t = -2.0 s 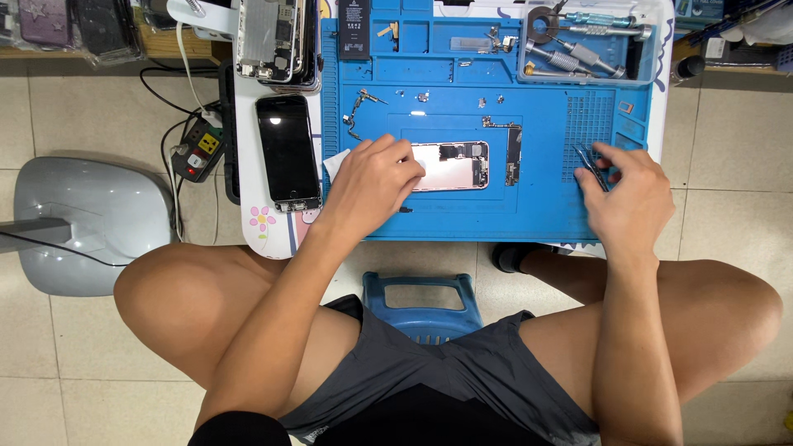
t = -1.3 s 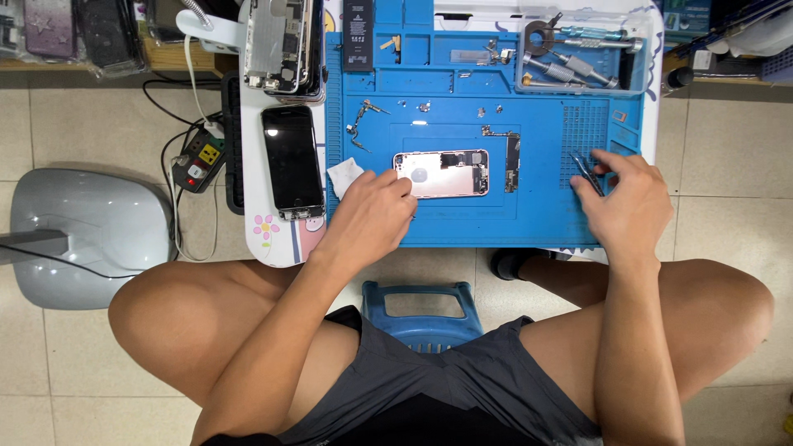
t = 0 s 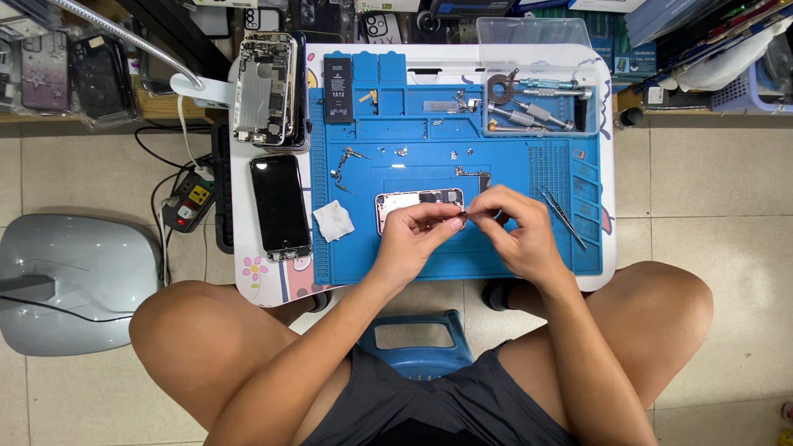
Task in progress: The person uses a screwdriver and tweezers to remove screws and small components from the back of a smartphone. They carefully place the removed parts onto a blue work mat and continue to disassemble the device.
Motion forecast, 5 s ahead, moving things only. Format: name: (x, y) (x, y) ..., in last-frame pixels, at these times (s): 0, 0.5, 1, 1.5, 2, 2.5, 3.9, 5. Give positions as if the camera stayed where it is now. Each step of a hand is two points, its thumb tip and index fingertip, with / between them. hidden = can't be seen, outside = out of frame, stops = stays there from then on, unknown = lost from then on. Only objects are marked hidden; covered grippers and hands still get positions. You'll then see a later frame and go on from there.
left hand: (463, 223)/(461, 207) (464, 221)/(464, 205) (465, 225)/(466, 215) (453, 226)/(461, 213) (444, 228)/(448, 226) (441, 232)/(450, 227) stops
right hand: (471, 210)/(468, 216) (476, 210)/(468, 224) (472, 216)/(467, 217) (488, 213)/(487, 219) (473, 213)/(477, 222) stops

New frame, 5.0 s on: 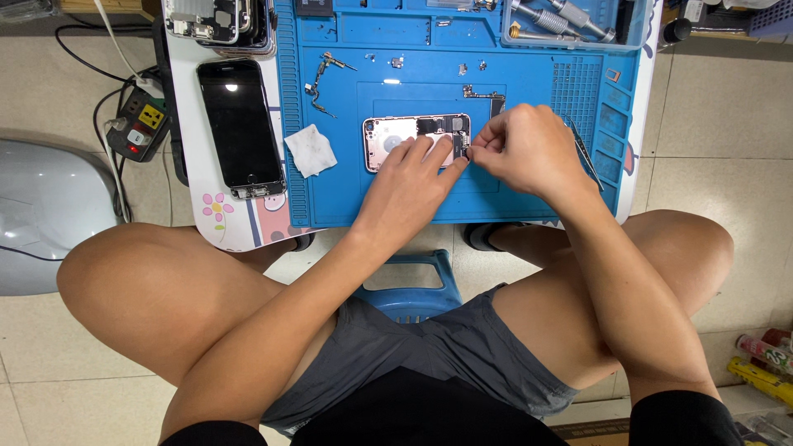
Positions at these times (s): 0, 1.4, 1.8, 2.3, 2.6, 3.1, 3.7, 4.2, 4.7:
silver precision screwdriver: (579, 19) (579, 19) (579, 19) (589, 13) (652, 27) (582, 146) (593, 159) (575, 188) (557, 172)
left hand: (445, 169)/(459, 163) (435, 171)/(460, 153) (429, 175)/(463, 154) (440, 175)/(455, 149) (408, 158)/(401, 160) (351, 183)/(358, 202) (366, 189)/(368, 189) (467, 170)/(473, 172) (483, 160)/(488, 163)
right hand: (477, 147)/(483, 155) (614, 27)/(615, 12) (596, 26)/(602, 15) (602, 20)/(606, 15) (679, 18)/(675, 16) (568, 142)/(566, 142) (572, 143)/(560, 148) (539, 184)/(551, 174) (514, 166)/(526, 158)

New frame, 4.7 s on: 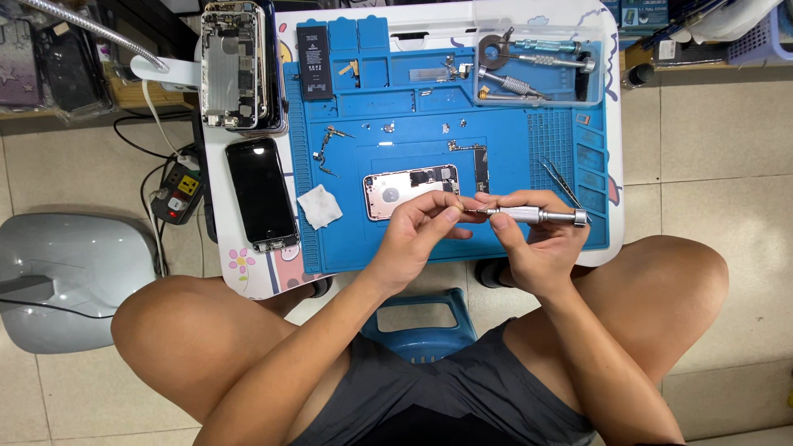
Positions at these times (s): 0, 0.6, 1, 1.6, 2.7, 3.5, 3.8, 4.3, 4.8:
silver precision screwdriver: (527, 214) (522, 211) (521, 211) (521, 206) (519, 208) (496, 220) (492, 220) (490, 219) (481, 215)
left hand: (460, 209)/(467, 210) (459, 211)/(465, 211) (460, 212)/(466, 210) (460, 209)/(467, 206) (443, 222)/(457, 199) (436, 212)/(453, 202) stops
right hand: (487, 212)/(498, 204) (486, 210)/(497, 200) (487, 209)/(496, 200) (487, 203)/(495, 195) (489, 205)/(499, 198) (468, 215)/(475, 211) (466, 214)/(473, 210) (465, 214)/(471, 210) (462, 211)/(462, 205)

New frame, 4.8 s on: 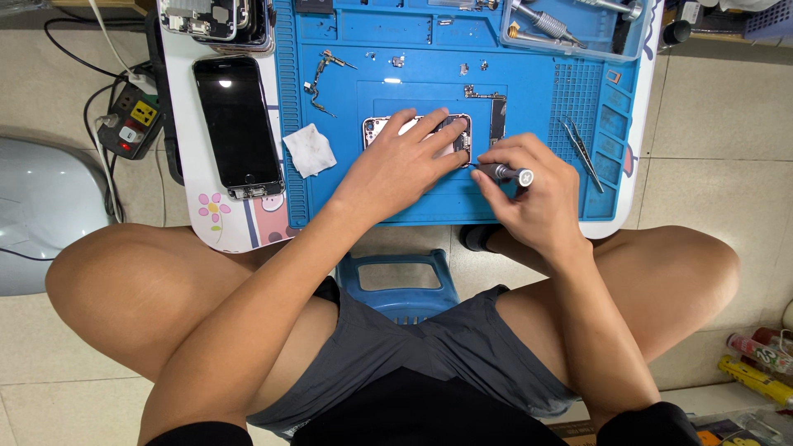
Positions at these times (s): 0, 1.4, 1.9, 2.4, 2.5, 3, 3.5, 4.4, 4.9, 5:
silver precision screwdriver: (501, 172) (487, 151) (486, 155) hidden hidden hidden hidden (542, 180) (562, 168) (563, 169)
left hand: (444, 165)/(460, 158) (438, 170)/(461, 160) (441, 173)/(461, 163) (437, 174)/(460, 163) (435, 174)/(460, 161) (442, 169)/(464, 148) (445, 168)/(462, 155) (443, 165)/(461, 159) (418, 159)/(416, 159) (392, 166)/(386, 168)
right hand: (477, 166)/(479, 159) (485, 140)/(481, 126) (489, 149)/(485, 136) (487, 152)/(486, 135) (488, 154)/(489, 137) (487, 155)/(488, 138) (487, 159)/(489, 142) (509, 172)/(515, 172) (542, 155)/(537, 163) (541, 157)/(537, 166)

